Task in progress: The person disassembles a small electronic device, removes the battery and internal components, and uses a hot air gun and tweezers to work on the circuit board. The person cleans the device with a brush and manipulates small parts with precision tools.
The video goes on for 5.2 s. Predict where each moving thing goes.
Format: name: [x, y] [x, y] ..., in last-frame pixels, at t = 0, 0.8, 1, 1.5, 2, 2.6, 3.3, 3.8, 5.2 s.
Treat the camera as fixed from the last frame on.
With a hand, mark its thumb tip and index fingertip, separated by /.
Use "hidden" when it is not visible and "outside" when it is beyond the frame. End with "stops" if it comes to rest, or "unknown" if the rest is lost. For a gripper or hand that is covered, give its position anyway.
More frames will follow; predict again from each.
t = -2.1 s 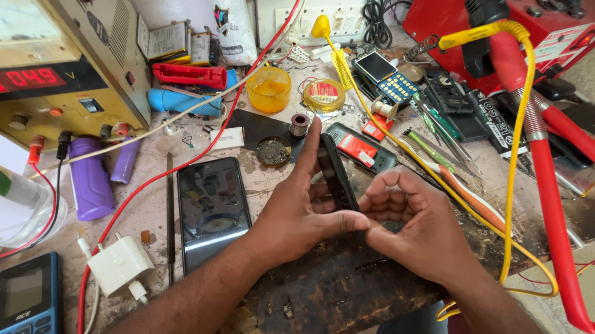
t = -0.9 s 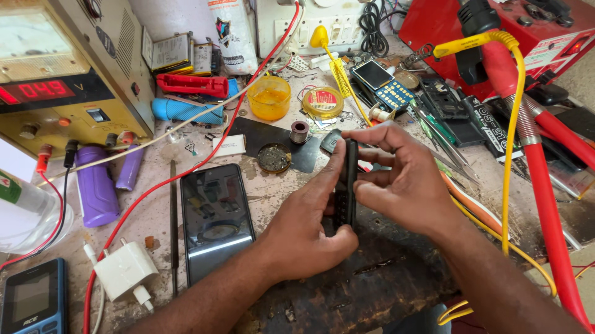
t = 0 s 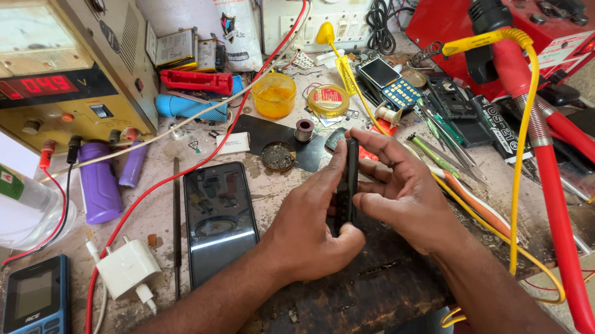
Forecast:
black phone housing frame: [348, 184] [348, 185] [349, 186] [349, 185] [344, 172] [336, 150] [332, 159] [332, 159] [341, 173]
left hand: [348, 229]/[335, 137] [345, 226]/[340, 139] [345, 225]/[340, 138] [352, 225]/[339, 138] [342, 212]/[330, 136] [337, 171]/[317, 131] [335, 183]/[318, 127] [337, 196]/[316, 128] [339, 210]/[335, 148]
right hand: [357, 201]/[352, 134] [361, 176]/[355, 139] [361, 174]/[355, 139] [362, 176]/[357, 138] [366, 143]/[354, 126] [356, 165]/[344, 132] [352, 203]/[350, 144] [348, 207]/[352, 154] [357, 186]/[353, 124]

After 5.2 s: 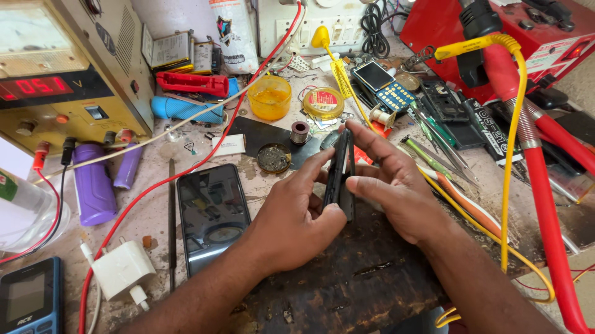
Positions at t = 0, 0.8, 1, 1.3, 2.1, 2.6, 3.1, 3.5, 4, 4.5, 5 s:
black phone housing frame: [336, 173] [316, 180] [322, 176] [321, 169] [331, 172] [335, 178] [338, 187] [343, 195] [339, 184] [335, 185] [328, 180]
black phone front cover: [349, 176] [382, 168] [384, 148] [373, 153] [377, 156] stops
phone circuit board with screen: hidden [319, 183] [325, 179] [324, 174] [337, 176] [341, 181] [345, 190] [349, 199] [346, 185] [342, 184] [335, 177]
white keypad dome sheet: hidden [317, 204] [324, 197] [325, 192] [351, 192] [358, 193] [365, 201] [369, 212] [366, 196] [363, 192] [357, 186]
silver metal tweezers: hidden hidden hidden hidden [446, 160] [464, 105] [451, 176] [427, 159] [478, 158] [452, 221] [387, 277]
left hand: [333, 210]/[330, 149] [317, 179]/[332, 145] [314, 177]/[332, 150] [318, 168]/[329, 141] [345, 199]/[302, 122] [348, 207]/[335, 145] [354, 223]/[355, 167] [354, 232]/[363, 179] [354, 220]/[351, 165] [355, 221]/[344, 164] [349, 205]/[332, 161]
right hand: [352, 186]/[348, 125] [394, 158]/[369, 124] [370, 129]/[367, 104] [369, 132]/[370, 111] [460, 163]/[462, 153] [461, 133]/[465, 131] [408, 182]/[420, 172] [403, 174]/[403, 163] [439, 164]/[443, 156] [399, 221]/[411, 209] [370, 247]/[370, 232]

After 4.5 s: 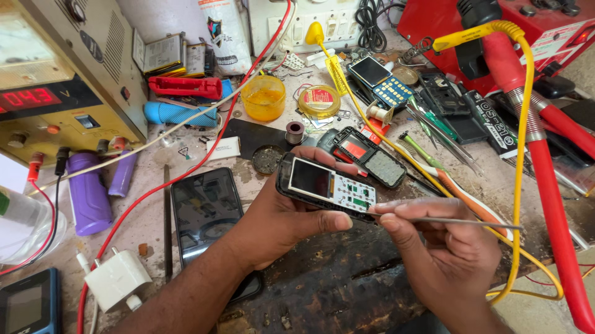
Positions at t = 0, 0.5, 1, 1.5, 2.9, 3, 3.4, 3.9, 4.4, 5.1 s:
black phone housing frame: [325, 188] [318, 184] [326, 191] [323, 189] [325, 193] [325, 194] [318, 188] [313, 185] [338, 196] [336, 200]
phone circuit board with screen: [332, 187] [326, 180] [335, 189] [334, 188] [336, 191] [335, 191] [328, 186] [323, 183] [347, 200] [366, 210]
white keypad dome sheet: [354, 195] [348, 188] [354, 196] [351, 194] [352, 195] [351, 194] [343, 189] hidden hidden hidden
silver metal tweezers: [446, 221] [381, 282] [426, 222] [396, 253] [390, 246] [390, 242] [354, 265] [320, 270] [450, 175] [433, 160]
left hand: [346, 225]/[334, 167] [340, 209]/[322, 163] [349, 230]/[337, 173] [348, 219]/[337, 172] [351, 222]/[337, 172] [351, 224]/[337, 175] [341, 210]/[321, 171] [339, 204]/[314, 167] [355, 239]/[349, 172] [357, 245]/[363, 178]
right hand: [392, 222]/[404, 210] [364, 251]/[362, 236] [380, 224]/[389, 212] [349, 229]/[359, 223] [336, 231]/[347, 222] [337, 228]/[347, 219] [310, 226]/[326, 225] [299, 237]/[306, 230] [403, 171]/[403, 160] [411, 159]/[398, 158]

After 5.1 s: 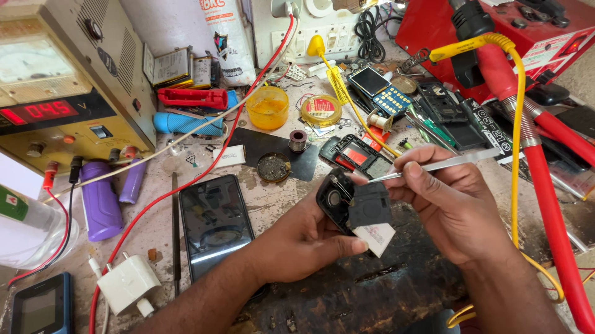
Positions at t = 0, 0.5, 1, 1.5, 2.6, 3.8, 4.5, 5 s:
black phone housing frame: [342, 206] [364, 219] [352, 184] [340, 185] [347, 192] [342, 192] [338, 193] [317, 175]
phone circuit board with screen: [371, 215] [376, 228] [349, 208] [352, 216] [354, 227] [350, 225] [360, 236] [342, 224]
silver metal tweezers: [435, 166] [434, 159] [442, 161] [431, 168] [429, 170] hidden [379, 177] [408, 194]
left hand: [362, 249]/[368, 185] [369, 256]/[391, 222] [324, 184]/[362, 203] [338, 192]/[359, 192] [342, 196]/[353, 214] [340, 196]/[353, 204] [353, 227]/[360, 206] [345, 204]/[344, 186]
right hand: [414, 166]/[402, 165] [425, 160]/[419, 157] [431, 164]/[423, 157] [407, 170]/[407, 164] [387, 178]/[397, 167] [357, 208]/[358, 182] [376, 196]/[382, 184] [400, 210]/[399, 201]

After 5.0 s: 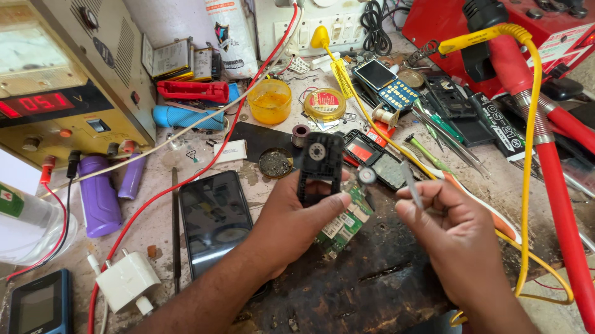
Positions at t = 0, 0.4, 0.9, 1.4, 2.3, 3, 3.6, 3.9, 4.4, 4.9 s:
black phone housing frame: [320, 171] [315, 167] [324, 182] [326, 159] [356, 131] stops
phone circuit board with screen: [345, 221] [352, 212] [389, 192] [420, 183] [379, 196] [345, 181] [370, 198] [375, 202] [347, 182] [352, 179]
white keypad dome sheet: hidden hidden hidden hidden hidden [356, 207] [379, 236] [376, 232] [371, 226] [368, 221]
silver metal tweezers: [413, 190] [405, 200] [424, 167] [464, 162] hidden [412, 215] [417, 215] stops
left hand: [347, 201]/[347, 182] [346, 194]/[345, 172] [339, 182]/[335, 173] [320, 155]/[328, 146] [398, 210]/[392, 186] [337, 164]/[356, 142] [373, 212]/[384, 166] [383, 230]/[391, 182] [355, 180]/[356, 172] [350, 177]/[358, 161]
right hand: [404, 207]/[403, 198] [392, 209]/[375, 227] [401, 185]/[392, 183] [435, 175]/[428, 171] [402, 198]/[386, 189] [411, 219]/[413, 193] [388, 196]/[390, 156] [382, 205]/[378, 170] [384, 221]/[371, 201] [377, 236]/[372, 221]

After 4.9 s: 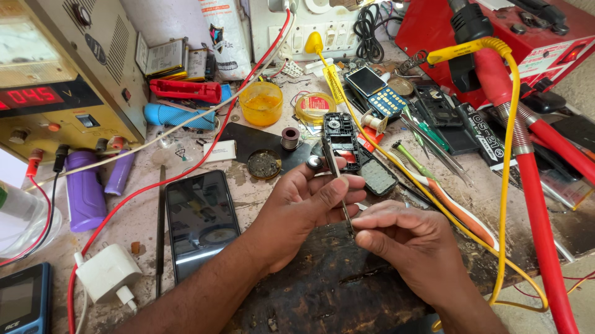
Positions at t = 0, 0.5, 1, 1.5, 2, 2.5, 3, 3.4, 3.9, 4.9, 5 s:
phone circuit board with screen: [338, 184] [342, 189] [345, 181] [342, 173] [314, 181] [321, 186] [325, 188] [326, 183] [335, 183] [343, 212] [343, 212]
white keypad dome sheet: [351, 225] [363, 208] [371, 182] [388, 146] [355, 138] stops
left hand: [336, 181]/[346, 166] [340, 186]/[349, 163] [337, 185]/[344, 159] [336, 183]/[340, 148] [328, 174]/[320, 159] [329, 175]/[322, 155] [333, 176]/[330, 163] [332, 172]/[336, 160] [343, 180]/[346, 163] [345, 187]/[339, 188] [344, 188]/[351, 198]
right hand: [362, 241]/[357, 225] [378, 201]/[381, 209] [389, 184]/[385, 196] [411, 154]/[402, 163] [380, 163]/[374, 158] [348, 206]/[357, 194] [363, 199]/[362, 189] [355, 223]/[360, 200] [362, 227]/[371, 202] [367, 231]/[362, 202] [368, 231]/[363, 199]

